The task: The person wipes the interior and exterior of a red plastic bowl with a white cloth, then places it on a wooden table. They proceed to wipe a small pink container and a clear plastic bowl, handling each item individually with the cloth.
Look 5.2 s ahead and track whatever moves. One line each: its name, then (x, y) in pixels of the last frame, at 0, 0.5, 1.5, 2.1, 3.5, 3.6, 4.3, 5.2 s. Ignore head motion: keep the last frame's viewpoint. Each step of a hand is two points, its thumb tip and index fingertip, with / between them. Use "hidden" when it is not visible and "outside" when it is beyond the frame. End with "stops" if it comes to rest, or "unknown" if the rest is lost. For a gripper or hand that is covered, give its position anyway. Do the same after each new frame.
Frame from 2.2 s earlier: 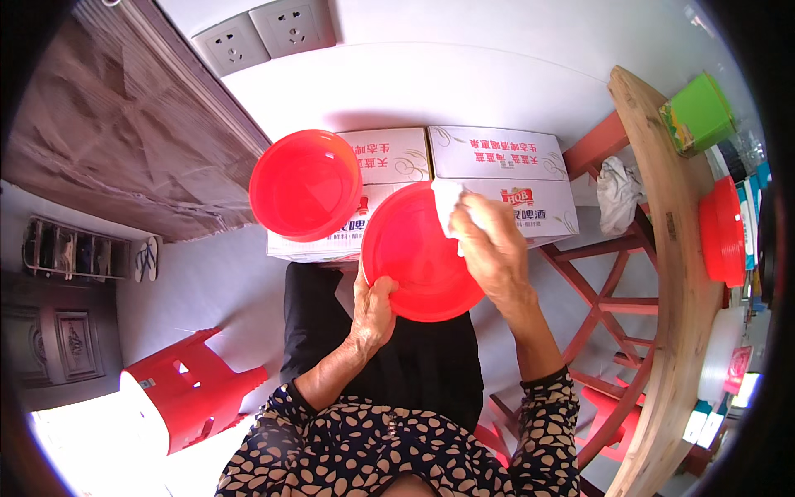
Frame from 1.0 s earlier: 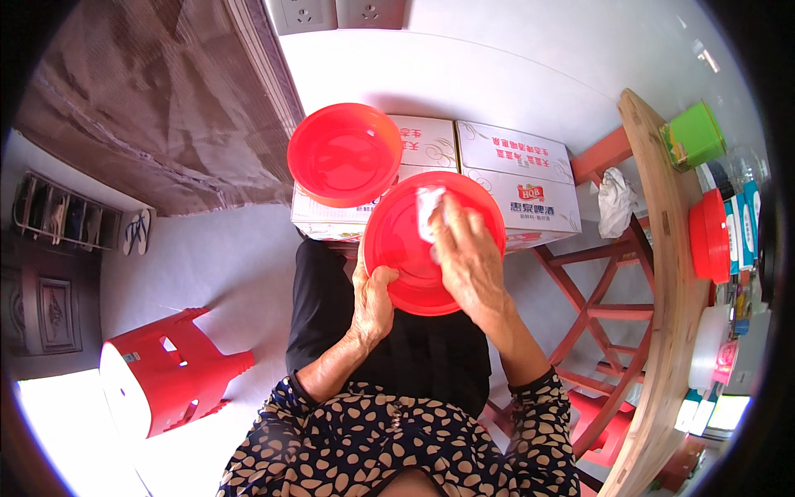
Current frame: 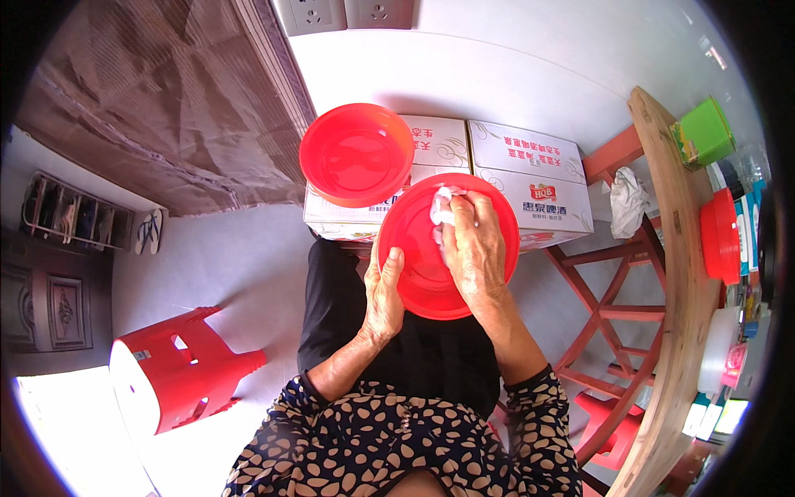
red plastic bowl: (447, 246) (443, 251) (441, 242) (432, 245) (422, 244) (426, 242) (433, 243) (448, 245)
white cloth: (443, 207) (388, 258) (391, 232) (429, 273) (405, 283) (408, 283) (435, 266) (424, 240)
left hand: (394, 246)/(398, 224) (361, 248)/(390, 236) (356, 243)/(388, 226) (344, 243)/(375, 225) (343, 238)/(361, 214) (348, 235)/(362, 208) (388, 264)/(392, 237) (403, 266)/(405, 238)
right hand: (446, 219)/(451, 193) (398, 271)/(386, 253) (402, 245)/(391, 214) (442, 289)/(436, 282) (419, 308)/(417, 291) (420, 303)/(419, 288) (448, 283)/(446, 271) (432, 256)/(429, 232)

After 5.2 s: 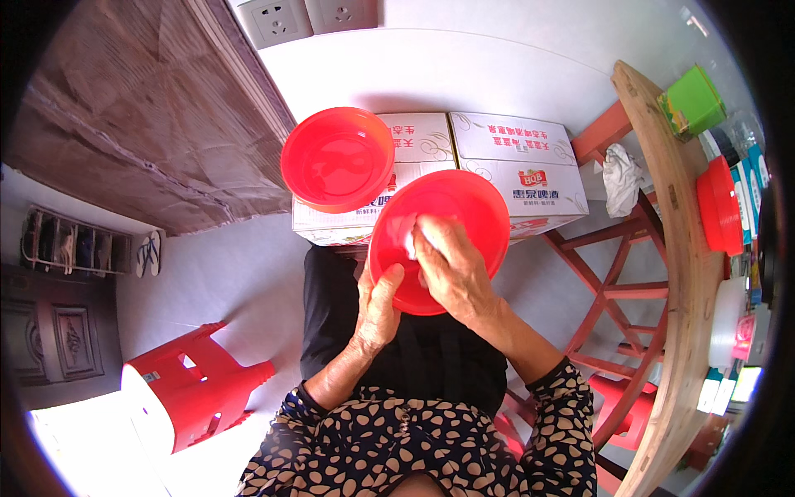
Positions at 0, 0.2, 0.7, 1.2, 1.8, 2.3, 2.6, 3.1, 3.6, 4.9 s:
red plastic bowl: (439, 241) (427, 235) (438, 245) (432, 249) (423, 248) (429, 246) (430, 247) (433, 269) (440, 258) (445, 262)
white cloth: (412, 239) (446, 199) (455, 216) (392, 248) (440, 266) (454, 222) (428, 275) (461, 270) (460, 221) (377, 258)
left hand: (393, 267)/(395, 238) (393, 269)/(394, 237) (403, 275)/(387, 233) (386, 263)/(385, 234) (381, 262)/(372, 228) (389, 264)/(375, 223) (388, 262)/(372, 225) (388, 265)/(392, 227) (393, 261)/(398, 222) (369, 254)/(402, 249)
right hand: (422, 254)/(417, 230) (451, 225)/(456, 196) (446, 250)/(458, 214) (401, 260)/(394, 243) (447, 283)/(446, 262) (462, 236)/(460, 223) (430, 293)/(432, 281) (466, 281)/(464, 273) (473, 233)/(460, 216) (391, 277)/(379, 250)

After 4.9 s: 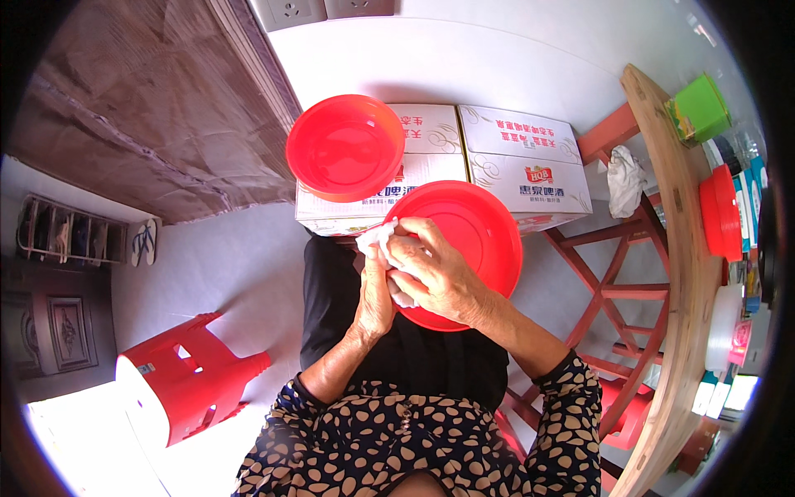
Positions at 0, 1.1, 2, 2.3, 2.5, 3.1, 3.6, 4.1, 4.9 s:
red plastic bowl: (451, 255) (456, 249) (449, 245) (443, 239) (453, 238) (444, 240) (448, 243) (473, 260) (447, 226)
white cloth: (384, 250) (411, 210) (439, 179) (468, 216) (448, 205) (431, 207) (418, 278) (425, 264) (438, 237)
left hand: (374, 246)/(407, 241) (395, 247)/(402, 214) (398, 246)/(395, 209) (400, 244)/(392, 208) (405, 247)/(396, 208) (394, 248)/(386, 211) (397, 249)/(392, 217) (449, 319)/(466, 269) (446, 277)/(448, 253)
right hand: (398, 269)/(388, 241) (418, 226)/(410, 214) (448, 203)/(445, 172) (472, 219)/(477, 210) (452, 219)/(456, 195) (441, 234)/(440, 201) (429, 309)/(419, 278) (476, 316)/(481, 315) (439, 247)/(445, 230)

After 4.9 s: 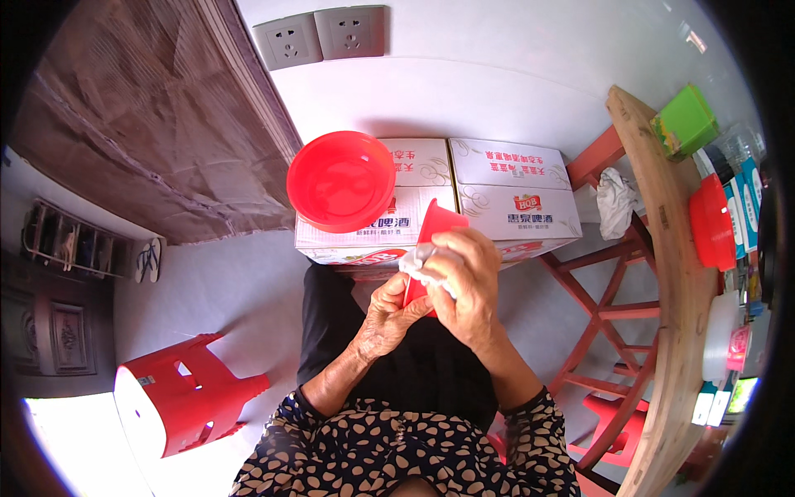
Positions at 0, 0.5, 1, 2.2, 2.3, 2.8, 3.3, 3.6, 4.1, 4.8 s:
red plastic bowl: (435, 255) (435, 260) (444, 280) (444, 305) (439, 294) (437, 288) (428, 270) (434, 288) (425, 297) (417, 291)
white cloth: (424, 265) (403, 275) (430, 288) (450, 295) (436, 307) (456, 249) (394, 305) (457, 249) (416, 290) (420, 261)
left hand: (433, 302)/(435, 279) (425, 302)/(427, 269) (441, 313)/(445, 283) (447, 346)/(448, 320) (447, 339)/(447, 314) (442, 338)/(439, 316) (427, 324)/(422, 298) (436, 343)/(434, 316) (441, 335)/(433, 294) (433, 332)/(422, 284)
right hand: (425, 274)/(430, 258) (410, 295)/(413, 285) (434, 294)/(432, 283) (449, 300)/(446, 292) (433, 307)/(433, 299) (456, 254)/(451, 240) (401, 314)/(398, 301) (456, 258)/(450, 245) (415, 302)/(416, 292) (420, 282)/(418, 267)

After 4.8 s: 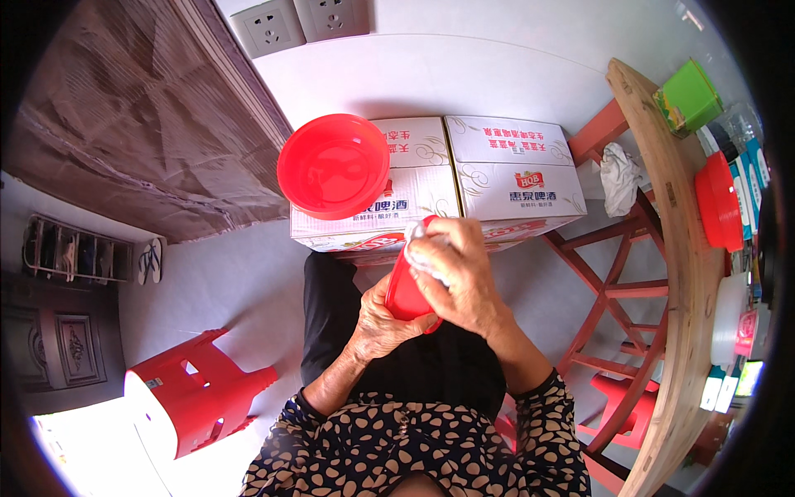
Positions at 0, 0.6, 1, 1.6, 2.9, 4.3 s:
red plastic bowl: (417, 277) (417, 263) (415, 258) (406, 258) (434, 292) (421, 274)
white cloth: (419, 246) (449, 210) (388, 282) (446, 247) (449, 254) (405, 259)
left hand: (436, 320)/(423, 269) (419, 304)/(400, 252) (373, 274)/(384, 255) (379, 269)/(387, 246) (423, 321)/(427, 304) (433, 322)/(426, 289)
right hand: (420, 268)/(417, 252) (453, 231)/(458, 202) (396, 316)/(392, 288) (441, 271)/(449, 237) (447, 259)/(447, 248) (418, 285)/(413, 266)

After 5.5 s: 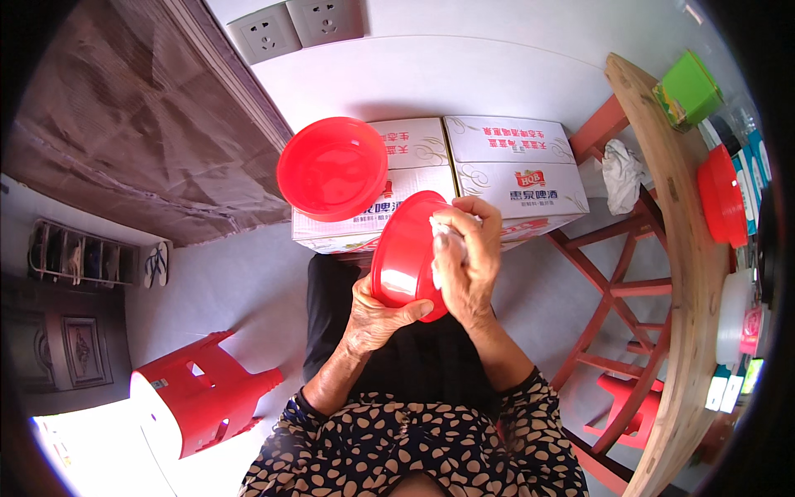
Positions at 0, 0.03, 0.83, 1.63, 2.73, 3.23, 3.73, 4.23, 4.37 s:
red plastic bowl: (415, 255) (409, 255) (401, 243) (437, 261) (452, 260) (450, 249) (463, 270) (446, 266) (452, 265)
white cloth: (445, 242) (441, 239) (435, 258) (455, 266) (475, 223) (485, 227) (495, 231) (468, 243) (484, 225)
left hand: (431, 304)/(418, 267) (428, 303)/(415, 265) (405, 290)/(393, 254) (450, 315)/(445, 292) (460, 314)/(455, 292) (446, 309)/(441, 285) (450, 343)/(460, 284) (455, 319)/(448, 280) (456, 321)/(450, 283)
right hand: (430, 242)/(440, 221) (424, 251)/(435, 223) (420, 271)/(424, 243) (455, 263)/(450, 244) (471, 224)/(469, 206) (415, 293)/(416, 278) (490, 238)/(480, 214) (460, 245)/(463, 221) (473, 220)/(478, 206)

